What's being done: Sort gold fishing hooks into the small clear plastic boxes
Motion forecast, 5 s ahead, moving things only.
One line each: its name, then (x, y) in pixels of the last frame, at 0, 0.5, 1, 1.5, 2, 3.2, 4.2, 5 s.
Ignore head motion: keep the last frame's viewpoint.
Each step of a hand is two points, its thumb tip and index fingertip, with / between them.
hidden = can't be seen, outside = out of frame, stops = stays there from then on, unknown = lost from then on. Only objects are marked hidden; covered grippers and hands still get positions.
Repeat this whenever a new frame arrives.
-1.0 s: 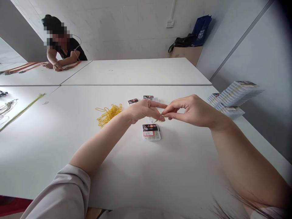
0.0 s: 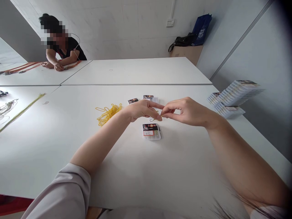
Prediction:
left hand: (160, 120)/(166, 111) (155, 110)/(157, 104) (153, 114)/(155, 115) (156, 117)/(157, 119) stops

